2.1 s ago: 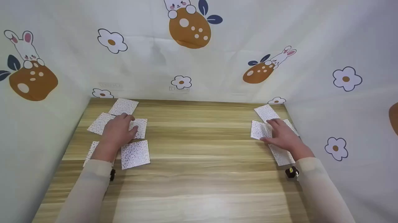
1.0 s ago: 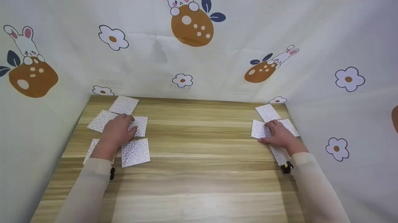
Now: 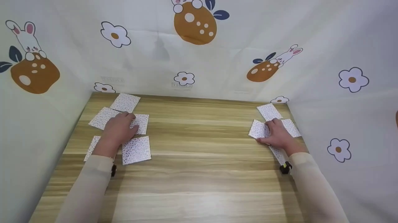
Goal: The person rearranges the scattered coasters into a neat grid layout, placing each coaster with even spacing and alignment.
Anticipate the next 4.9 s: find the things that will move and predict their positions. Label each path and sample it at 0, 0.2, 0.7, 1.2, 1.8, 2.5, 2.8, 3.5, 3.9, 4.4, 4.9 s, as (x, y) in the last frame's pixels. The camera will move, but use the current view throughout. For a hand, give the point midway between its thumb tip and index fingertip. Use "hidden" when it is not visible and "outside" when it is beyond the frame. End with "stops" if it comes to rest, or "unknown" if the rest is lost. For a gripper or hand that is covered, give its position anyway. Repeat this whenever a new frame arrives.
white speckled square coaster: (259, 130) (257, 129) (253, 124) (245, 118) (236, 111) (232, 108) (231, 108) (228, 110) stops
right hand: (259, 135) (257, 133) (252, 129) (245, 122) (235, 115) (232, 112) (230, 111) (226, 112) (225, 112) stops

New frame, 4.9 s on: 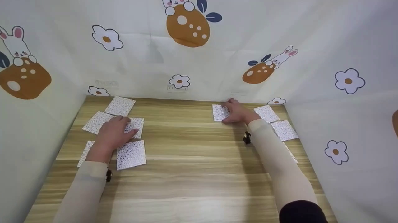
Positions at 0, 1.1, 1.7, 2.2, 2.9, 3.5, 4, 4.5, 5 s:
right hand: (219, 115) (219, 117) (217, 123) stops

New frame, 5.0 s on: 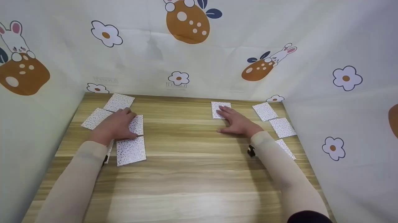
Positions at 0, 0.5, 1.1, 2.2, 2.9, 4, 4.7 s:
white speckled square coaster: (132, 125) (142, 120) (159, 114) (190, 108) (199, 109) stops
left hand: (134, 128) (143, 123) (161, 117) (191, 111) (201, 111) (204, 112) (204, 112)

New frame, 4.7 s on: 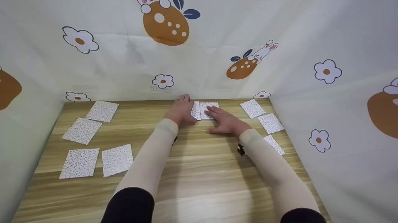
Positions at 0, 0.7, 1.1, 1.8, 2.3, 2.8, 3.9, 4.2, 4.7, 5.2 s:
left hand: (192, 114) (192, 114) (193, 114) (191, 114) (178, 119) (156, 128) (122, 147) (118, 155) (117, 161) (117, 162)

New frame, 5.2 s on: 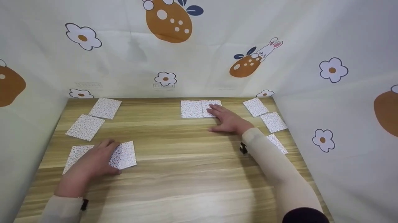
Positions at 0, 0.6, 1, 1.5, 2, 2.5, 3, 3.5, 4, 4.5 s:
white speckled square coaster: (121, 157) (122, 156) (124, 154) (126, 150) (136, 140) (150, 127) (156, 119) (161, 111) (166, 106) (167, 106)
left hand: (119, 159) (120, 158) (120, 157) (121, 152) (131, 143) (145, 129) (150, 121) (157, 113) (162, 109) (164, 108)

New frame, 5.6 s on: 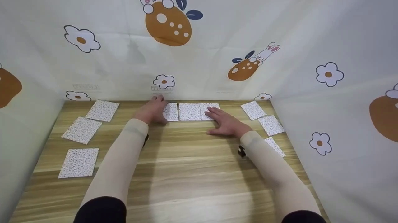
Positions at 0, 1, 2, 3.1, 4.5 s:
left hand: (165, 115) (167, 116) (166, 115) (121, 129) (79, 133)

